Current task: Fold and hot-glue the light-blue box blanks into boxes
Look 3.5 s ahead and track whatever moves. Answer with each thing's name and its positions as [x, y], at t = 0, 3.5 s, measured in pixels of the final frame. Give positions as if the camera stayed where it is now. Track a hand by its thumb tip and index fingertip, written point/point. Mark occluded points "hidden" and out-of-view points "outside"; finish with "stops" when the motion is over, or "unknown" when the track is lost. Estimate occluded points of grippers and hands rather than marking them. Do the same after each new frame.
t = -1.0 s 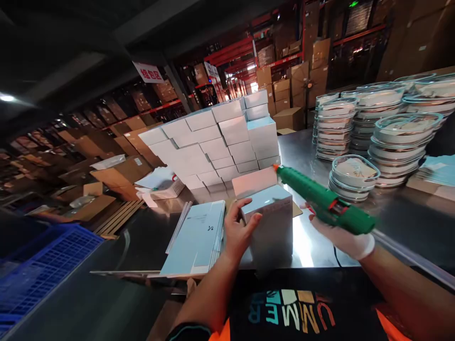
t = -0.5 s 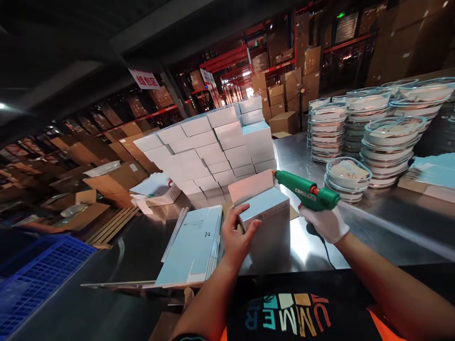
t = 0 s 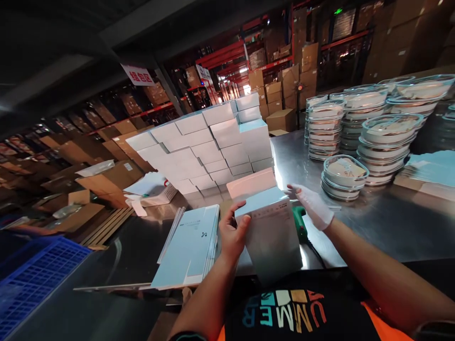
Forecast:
light-blue cardboard box: [267, 230] [251, 221]
left hand: [247, 214]/[244, 204] [255, 236]/[249, 225]
right hand: [289, 191]/[286, 195] [275, 215]/[277, 202]

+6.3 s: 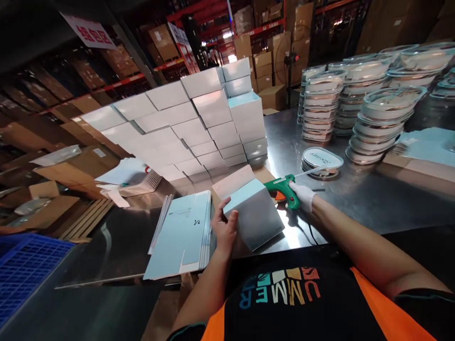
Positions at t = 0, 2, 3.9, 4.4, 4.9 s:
light-blue cardboard box: [250, 210] [239, 86] [243, 88] stops
light-blue cardboard box: [179, 234] [186, 229] [245, 222] [261, 205] [260, 224]
left hand: [235, 208]/[229, 199] [175, 223]/[158, 226] [226, 205]/[219, 192] [259, 205]/[245, 193] [235, 201]/[230, 190]

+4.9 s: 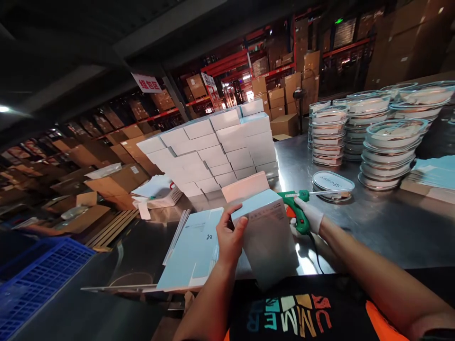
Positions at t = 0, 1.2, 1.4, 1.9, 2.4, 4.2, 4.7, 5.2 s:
green hot glue gun: hidden [300, 215] [300, 215] [300, 215] [300, 215] [286, 211] hidden hidden
light-blue cardboard box: [263, 232] [264, 242] [230, 172] [261, 210] [273, 225] [264, 225] [262, 227] [259, 228]
oval glass container with lid: [332, 186] [332, 186] [330, 186] [313, 191] [272, 216] hidden hidden hidden
left hand: [245, 216]/[241, 207] [257, 224]/[257, 200] [223, 205]/[193, 187] [253, 235]/[238, 217] [272, 255]/[260, 236] [262, 225]/[253, 217] [255, 224]/[247, 217] [245, 225]/[242, 218]

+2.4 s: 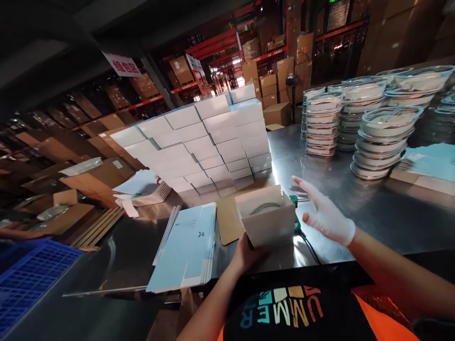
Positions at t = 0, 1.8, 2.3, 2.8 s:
green hot glue gun: [296, 216] [280, 206] hidden hidden
light-blue cardboard box: [267, 218] [258, 221] [256, 223] [253, 224]
left hand: [267, 248]/[254, 230] [256, 222]/[246, 213] [249, 220]/[240, 213] [238, 222]/[235, 213]
right hand: [296, 216]/[288, 180] [282, 219]/[285, 220] unknown

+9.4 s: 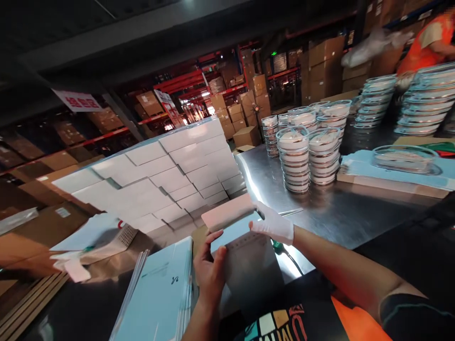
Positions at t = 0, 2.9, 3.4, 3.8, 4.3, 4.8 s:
green hot glue gun: [277, 245] hidden hidden hidden [267, 231] [257, 222]
light-blue cardboard box: [243, 256] [225, 258] [231, 254] [230, 252] [234, 254] [237, 249]
left hand: [223, 242]/[218, 234] [210, 263]/[206, 252] [223, 253]/[215, 243] [229, 254]/[218, 243] [218, 254]/[215, 242] [224, 257]/[212, 241]

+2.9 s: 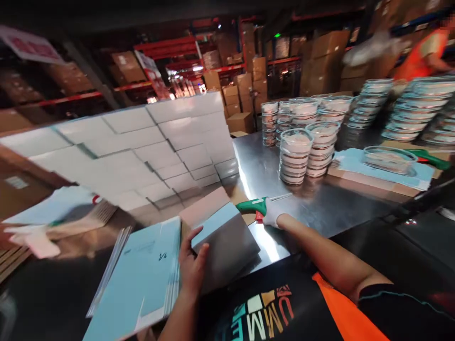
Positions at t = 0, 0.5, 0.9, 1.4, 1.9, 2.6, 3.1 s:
green hot glue gun: hidden hidden hidden [263, 214] [254, 205] stops
light-blue cardboard box: [222, 237] [229, 233] [228, 231] [231, 233] [235, 228] [240, 228] [245, 232]
left hand: [208, 241]/[201, 230] [222, 231]/[212, 222] [227, 232]/[216, 222] [217, 232]/[212, 221] [223, 234]/[210, 220] [237, 252]/[240, 228] [239, 254]/[244, 233]

